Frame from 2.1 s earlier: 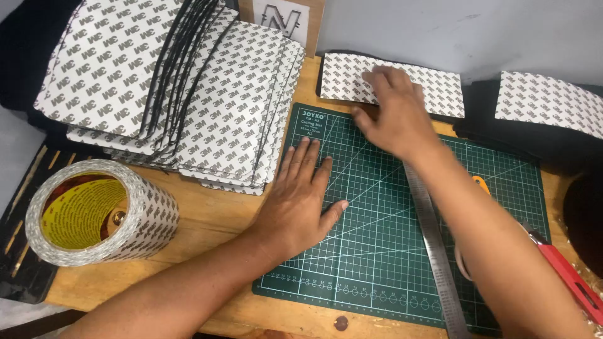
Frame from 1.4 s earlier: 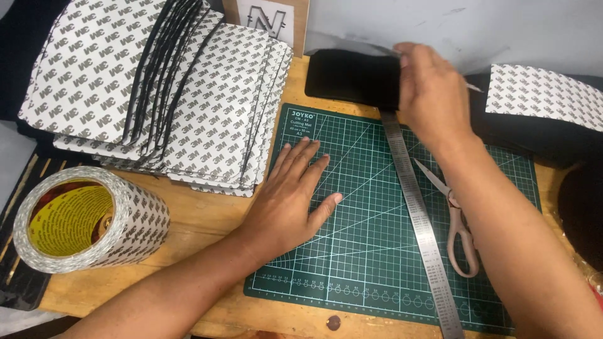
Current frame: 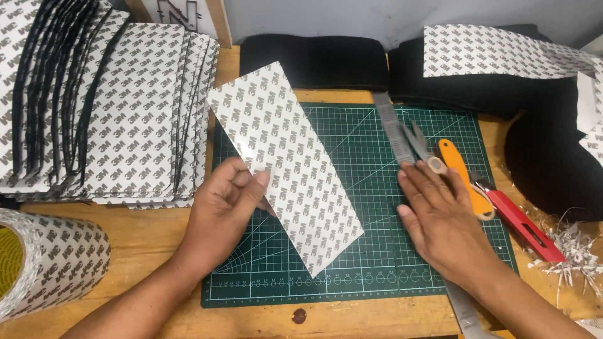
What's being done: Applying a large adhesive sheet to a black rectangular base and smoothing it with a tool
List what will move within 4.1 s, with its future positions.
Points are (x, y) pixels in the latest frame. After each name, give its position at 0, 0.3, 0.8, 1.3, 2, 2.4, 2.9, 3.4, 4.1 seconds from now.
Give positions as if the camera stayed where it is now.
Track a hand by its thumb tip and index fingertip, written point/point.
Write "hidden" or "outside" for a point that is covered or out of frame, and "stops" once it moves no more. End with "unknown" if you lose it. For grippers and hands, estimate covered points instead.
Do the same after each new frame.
white 3M adhesive sheet: (286, 168) (287, 172) (305, 174) (346, 153) (338, 150) stops
black rectangular base: (315, 62) (315, 62) (315, 62) (315, 62) (315, 62) (311, 58) (325, 15) (327, 154) (346, 208)
steel ruler: (419, 212) (464, 198) (382, 110) stops
beige-handled scissors: (439, 169) (456, 170) (465, 211) stops
orange plastic scraper: (465, 179) (478, 170) (490, 175) stops
red utility knife: (520, 224) (526, 222) (523, 210) stops
left hand: (265, 178)/(265, 179) (272, 182)/(259, 190) (291, 201)/(290, 177) (291, 210)/(298, 208) (296, 211)/(301, 190) (296, 212)/(301, 190) (292, 210)/(299, 186) (271, 191)/(240, 156) (288, 211)/(280, 193)
right hand: (400, 213)/(399, 174) (435, 211)/(438, 177) (381, 220)/(391, 159) (399, 134)/(384, 120) (356, 87)/(349, 66) (363, 50)/(359, 49) outside/(379, 2) (387, 127)/(375, 115) (393, 160)/(394, 136)

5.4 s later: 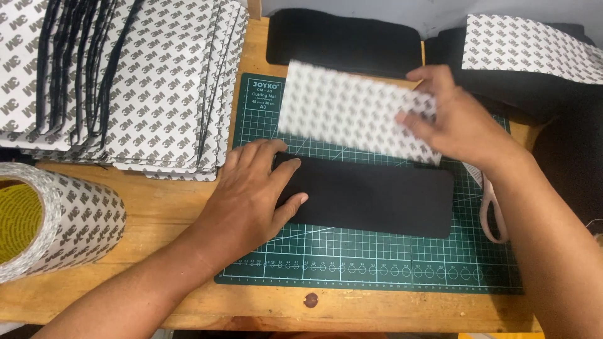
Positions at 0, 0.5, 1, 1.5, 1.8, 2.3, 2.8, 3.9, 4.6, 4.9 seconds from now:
white 3M adhesive sheet: (362, 113) (387, 146) (369, 187) (363, 180) (368, 179) (370, 182) (372, 181) (369, 178) stops
left hand: (305, 197)/(297, 163) (271, 163)/(258, 151) (298, 182)/(308, 162) (306, 230)/(307, 148) (294, 232)/(304, 145) (288, 229)/(300, 152) (287, 224)/(303, 154) (277, 205)/(274, 154) (267, 198)/(273, 152) (269, 196)/(277, 153)
right hand: (402, 120)/(415, 79) (449, 145)/(440, 127) (402, 178)/(397, 153) (408, 179)/(400, 144) (455, 195)/(463, 154) (433, 206)/(448, 164) (443, 210)/(445, 169) (445, 213)/(449, 171) (442, 217)/(442, 174) (442, 220)/(442, 173)

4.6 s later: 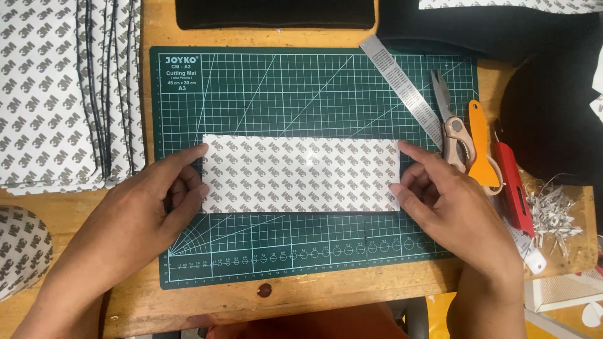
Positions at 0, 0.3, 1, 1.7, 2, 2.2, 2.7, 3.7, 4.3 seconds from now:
left hand: (202, 199)/(204, 144) (202, 199)/(207, 146) (200, 193)/(208, 146) (202, 191)/(211, 147) (202, 192)/(212, 149) stops

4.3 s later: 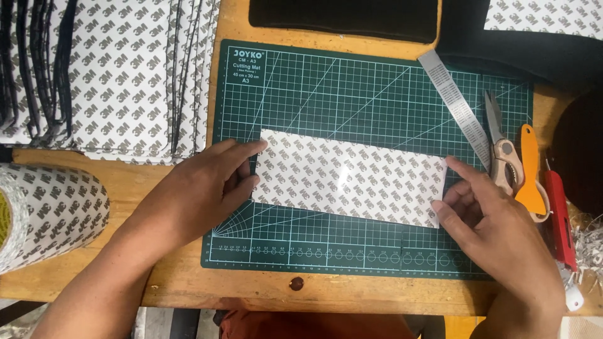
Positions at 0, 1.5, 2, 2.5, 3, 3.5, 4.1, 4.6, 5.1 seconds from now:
white 3M adhesive sheet: (350, 179) (354, 170) (367, 162) (341, 105) (336, 102) (329, 104) (323, 106) (333, 93) (332, 92)
left hand: (255, 183)/(266, 143) (262, 180)/(269, 134) (293, 176)/(298, 141) (410, 180)/(409, 140) (397, 165)/(409, 138) (390, 169)/(401, 142) (396, 177)/(391, 164) stops
right hand: (437, 212)/(448, 159) (450, 190)/(458, 162) (466, 173)/(463, 152) (451, 130)/(443, 106) (438, 164)/(429, 116) (422, 163)/(409, 125) (409, 173)/(403, 139) (401, 175)/(400, 144) (398, 174)/(395, 145)

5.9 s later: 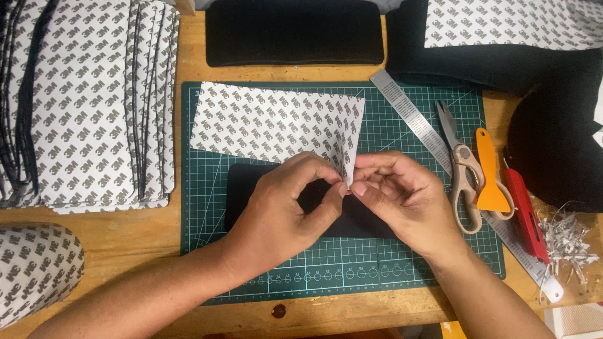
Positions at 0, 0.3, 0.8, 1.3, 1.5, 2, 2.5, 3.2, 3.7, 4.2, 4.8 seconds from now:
white 3M adhesive sheet: (282, 124) (278, 125) (269, 124) (282, 140) (282, 140) (277, 138) (275, 137) (269, 135) (262, 129) (263, 128) (262, 124)
left hand: (341, 190)/(338, 189) (341, 185)/(336, 187) (345, 199)/(334, 186) (344, 214)/(342, 207) (346, 213)/(340, 213) (354, 211)/(346, 206) (351, 199)/(344, 207) (351, 191)/(342, 203) (351, 192)/(340, 203) (345, 190)/(347, 198) (352, 197)/(345, 198)
right hand: (357, 191)/(353, 163) (352, 194)/(350, 163) (382, 186)/(356, 174) (397, 160)/(372, 153) (392, 163)/(370, 160) (382, 177)/(361, 170) (378, 187)/(359, 177) (368, 196)/(354, 181) (364, 202)/(356, 188) (362, 200)/(354, 186) (357, 200)/(351, 186)

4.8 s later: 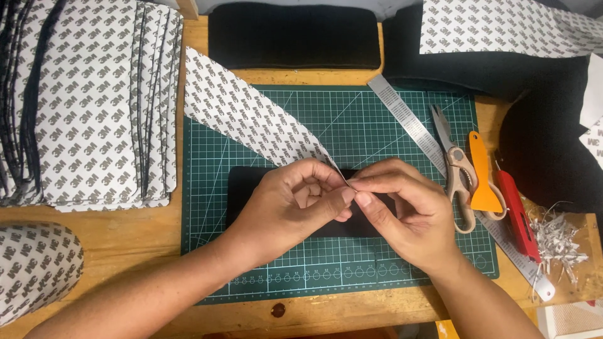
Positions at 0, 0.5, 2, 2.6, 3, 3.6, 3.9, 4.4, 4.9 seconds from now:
white 3M adhesive sheet: (266, 125) (264, 125) (269, 124) (267, 127) (300, 131) (393, 116) (313, 45) (325, 89) (323, 88)
left hand: (352, 196)/(346, 197) (352, 193)/(345, 196) (348, 194)/(348, 193) (349, 192)/(348, 196) (326, 174)/(328, 165) (279, 112)/(279, 112) (254, 94)/(246, 87) (326, 172)/(316, 160) (323, 164)/(314, 164)
right hand: (357, 199)/(351, 185) (357, 198)/(349, 188) (359, 196)/(353, 182) (362, 200)/(353, 181) (410, 158)/(414, 147) (527, 100)/(550, 88) (470, 125)/(510, 89) (337, 191)/(337, 161) (346, 189)/(336, 166)

